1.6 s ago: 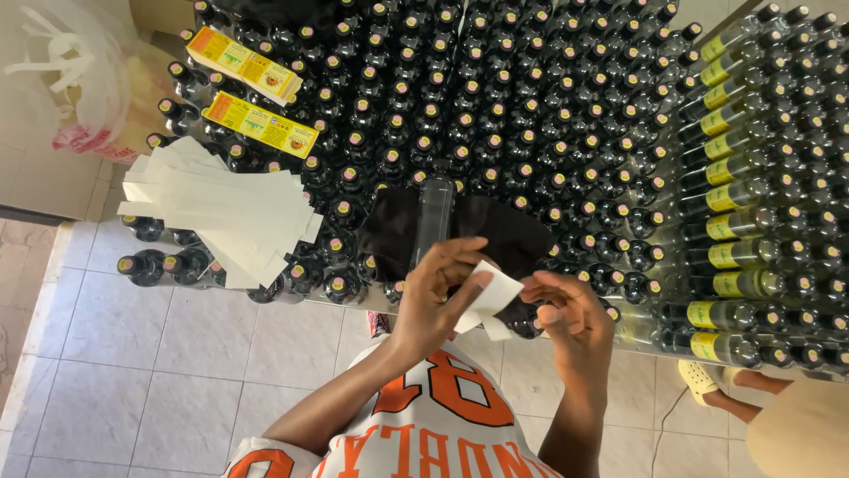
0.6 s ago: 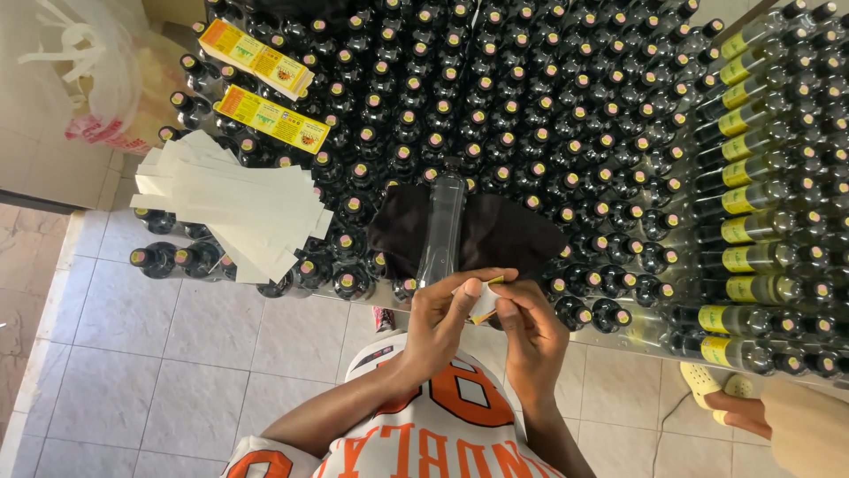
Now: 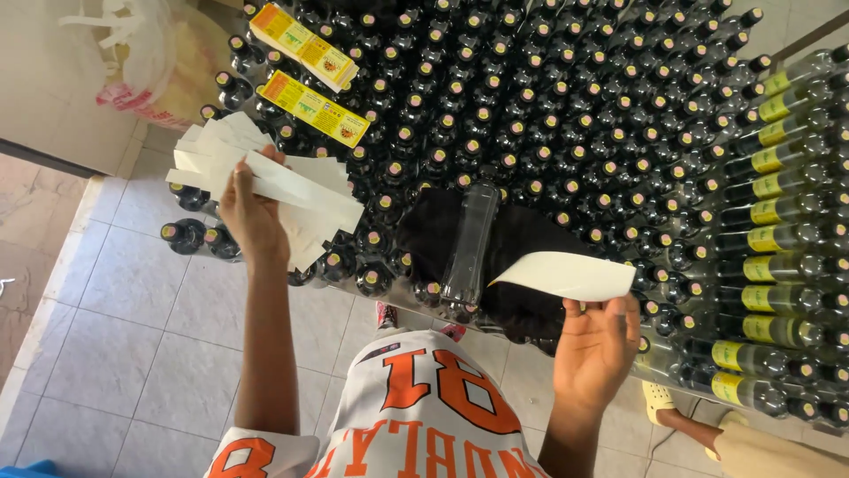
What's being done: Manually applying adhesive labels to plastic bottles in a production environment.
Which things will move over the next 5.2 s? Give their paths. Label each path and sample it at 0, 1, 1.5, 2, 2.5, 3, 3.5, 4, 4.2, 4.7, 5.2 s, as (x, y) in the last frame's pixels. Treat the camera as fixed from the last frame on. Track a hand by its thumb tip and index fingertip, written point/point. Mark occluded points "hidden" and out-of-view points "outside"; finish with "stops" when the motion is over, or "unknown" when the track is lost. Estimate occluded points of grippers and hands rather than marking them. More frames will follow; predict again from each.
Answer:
yellow adhesive label: (565, 275) (542, 269) (387, 204) (389, 209) (446, 221) (481, 247) (486, 233) (484, 234) (483, 234) (482, 230) (485, 225)
left hand: (244, 166)/(258, 154) (523, 300)/(522, 261) (369, 208)/(366, 201) (376, 206)/(372, 196) (420, 224)/(420, 220) (461, 236)/(455, 236) (462, 226)/(458, 209) (457, 228)/(454, 211) (457, 227)/(454, 211) (458, 219)/(455, 204) (460, 214)/(459, 200)
right hand: (615, 306)/(613, 293) (576, 307)/(560, 297) (449, 289)/(503, 247) (445, 285)/(495, 243) (455, 282)/(504, 243) (498, 251)/(504, 248) (496, 230)/(505, 233) (491, 232)/(502, 235) (491, 232)/(501, 236) (493, 228)/(503, 233) (496, 222)/(504, 229)

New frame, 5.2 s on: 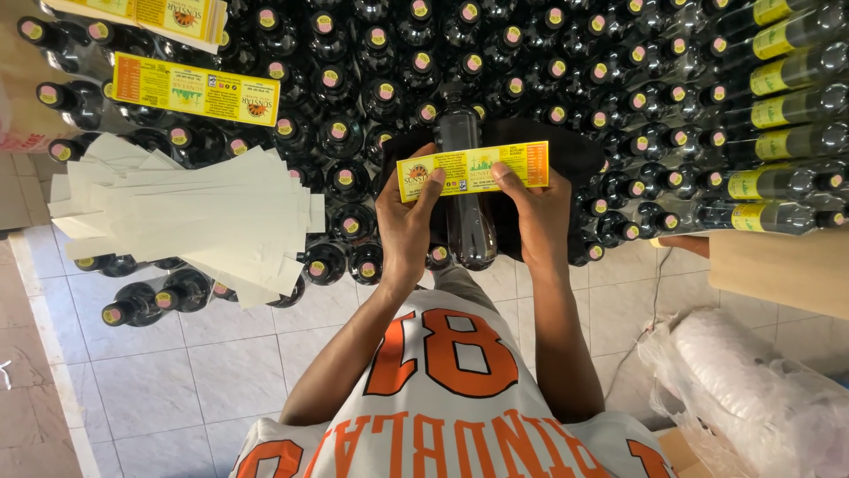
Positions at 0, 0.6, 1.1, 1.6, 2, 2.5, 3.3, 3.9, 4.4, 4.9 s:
clear plastic bottle with black cap: (464, 186) (464, 186) (464, 186) (464, 186) (465, 184) (581, 181) (642, 187) (578, 206) (602, 230) (665, 217)
yellow adhesive label: (474, 170) (472, 170) (472, 171) (472, 171) (472, 170) (564, 210) (616, 224) (581, 249) (592, 264) (633, 255)
left hand: (440, 171)/(431, 149) (441, 170)/(432, 149) (440, 171)/(430, 148) (439, 171)/(429, 146) (444, 171)/(432, 150) (549, 211)/(527, 214) (616, 251)/(605, 224) (600, 267)/(560, 177) (592, 301)/(621, 194) (730, 256)/(678, 153)
right hand: (485, 164)/(496, 164) (485, 163)/(495, 161) (484, 165)/(494, 162) (484, 165)/(494, 160) (482, 166)/(491, 170) (563, 296)/(555, 184) (519, 244)/(547, 214) (509, 245)/(566, 193) (514, 240)/(578, 197) (544, 239)/(620, 201)

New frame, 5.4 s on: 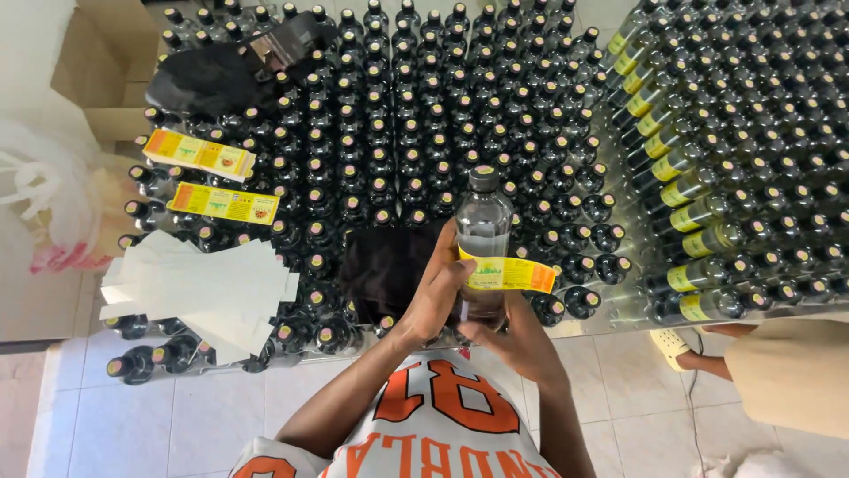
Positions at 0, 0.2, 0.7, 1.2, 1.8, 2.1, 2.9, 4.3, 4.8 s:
clear plastic bottle with black cap: (483, 252) (472, 257) (447, 267) (436, 271) (416, 275) (399, 276) (409, 269) (458, 255) (483, 254)
yellow adhesive label: (496, 274) (485, 273) (458, 285) (446, 288) (424, 295) (405, 295) (415, 284) (468, 267) (490, 266)
left hand: (478, 263)/(482, 215) (468, 280)/(478, 221) (466, 285)/(426, 231) (453, 291)/(416, 246) (433, 298)/(387, 248) (423, 301)/(373, 249) (417, 276)/(388, 233) (480, 265)/(476, 235) (520, 294)/(498, 250)
right hand: (458, 321)/(475, 278) (468, 332)/(467, 275) (445, 333)/(461, 285) (433, 337)/(463, 287) (418, 341)/(452, 288) (407, 335)/(438, 280) (419, 340)/(445, 274) (469, 313)/(509, 273) (480, 317)/(528, 271)

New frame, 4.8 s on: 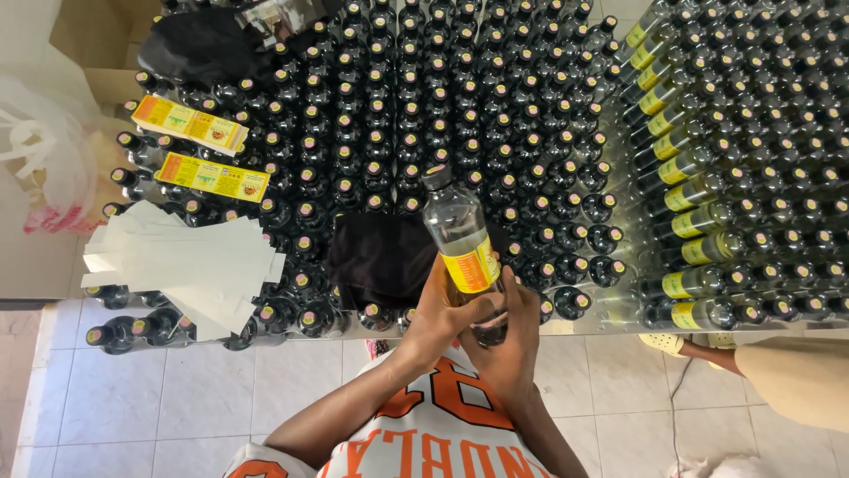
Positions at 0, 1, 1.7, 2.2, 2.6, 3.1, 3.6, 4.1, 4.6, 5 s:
clear plastic bottle with black cap: (466, 254) (580, 337) (771, 260) (694, 253) (686, 253) stops
yellow adhesive label: (471, 267) (551, 333) (759, 254) (680, 252) (678, 254) (668, 258) stops
clear plastic bottle with black cap: hidden hidden hidden hidden hidden hidden hidden (612, 86) (670, 166) (422, 239)
left hand: (500, 298)/(483, 250) (534, 350)/(557, 304) (553, 292)/(546, 237) (495, 288)/(489, 255) (507, 291)/(501, 262) (476, 293)/(468, 264) (461, 299)/(455, 273) (403, 341)/(392, 319) (364, 284)/(358, 263) (358, 266)/(349, 241)
right hand: (461, 316)/(513, 273) (637, 321)/(632, 288) (836, 228)/(840, 225) (701, 234)/(707, 229) (701, 242)/(712, 232) (585, 296)/(616, 255) (645, 133)/(658, 100) (599, 90)/(634, 66) (725, 154)/(721, 149) (419, 196)/(441, 181)

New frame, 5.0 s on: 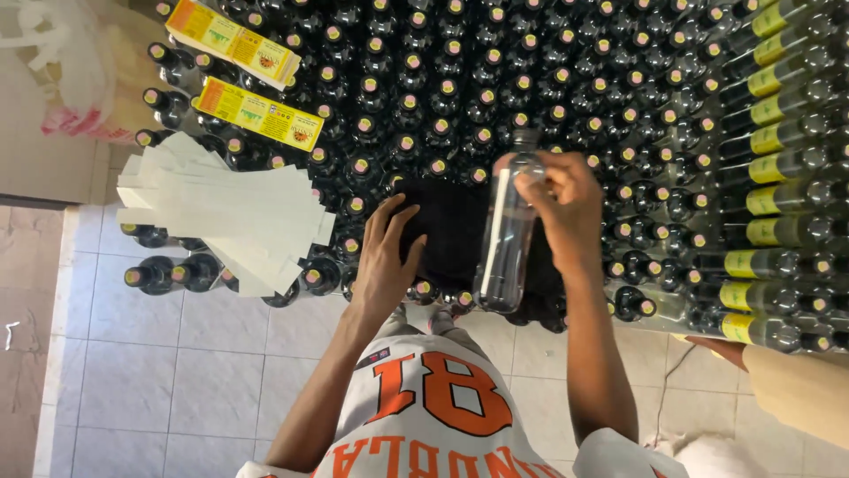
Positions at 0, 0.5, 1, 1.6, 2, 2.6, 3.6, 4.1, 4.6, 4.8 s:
clear plastic bottle with black cap: (509, 226) (455, 228) stops
yellow adhesive label: (259, 114) (259, 114) (259, 114) (259, 114) (259, 114) (255, 110) (502, 231) (537, 290) (535, 289) (544, 289)
white label backing strip: hidden hidden hidden hidden hidden hidden (503, 235) (537, 292) (536, 291) (544, 291)
left hand: (421, 238)/(416, 208) (415, 218)/(417, 182) (467, 307)/(509, 232) (458, 262)/(495, 158) (551, 333)/(576, 284) (315, 152)/(295, 132) (465, 246)/(464, 246) (522, 282)/(523, 269) (521, 276)/(522, 265) (515, 273)/(516, 262)
right hand: (516, 176)/(537, 157) (453, 178)/(479, 165) (512, 342)/(522, 219) (519, 398)/(490, 294) (615, 249)/(620, 181) (532, 269)/(531, 247) (513, 280)/(534, 256) (518, 292)/(535, 272) (519, 293)/(535, 274) (525, 290)/(546, 266)

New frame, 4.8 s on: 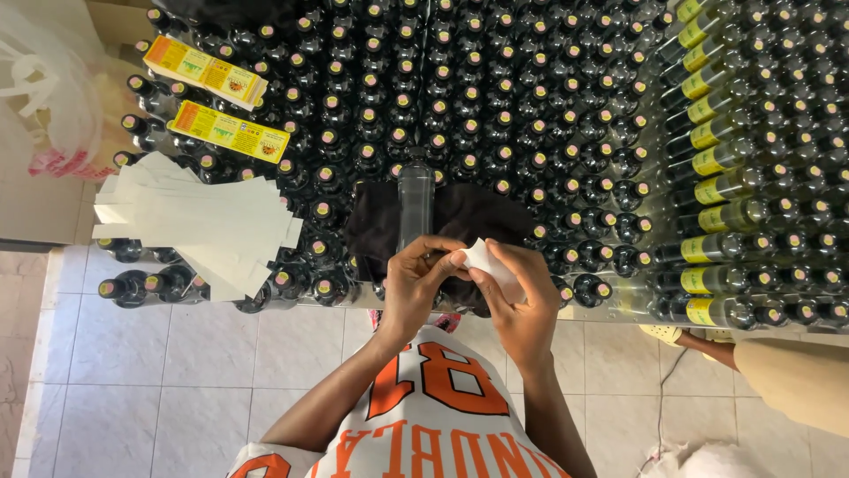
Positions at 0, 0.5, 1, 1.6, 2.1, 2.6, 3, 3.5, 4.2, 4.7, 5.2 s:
yellow adhesive label: (491, 267) (505, 255) (516, 242) (511, 272) (506, 261) (481, 255) (513, 241) (496, 256) (458, 253) (526, 240) (504, 239)
white label backing strip: (491, 268) (504, 258) (516, 246) (514, 277) (511, 264) (484, 272) (518, 246) (493, 262) (431, 262) (216, 221) (205, 216)
left hand: (464, 254)/(466, 245) (485, 270)/(473, 222) (480, 257)/(472, 241) (501, 267)/(500, 254) (478, 254)/(480, 244) (473, 244)/(467, 221) (485, 284)/(499, 253) (454, 264)/(481, 252) (402, 246)/(426, 251) (166, 198)/(171, 188) (337, 238)/(339, 232)
right hand: (473, 268)/(489, 243) (527, 254)/(539, 247) (492, 272)/(523, 247) (494, 273)/(505, 255) (534, 262)/(536, 261) (547, 273)/(549, 252) (572, 271)/(577, 263) (481, 284)/(468, 269) (481, 275)/(475, 267) (586, 261)/(581, 257) (561, 269)/(562, 259)

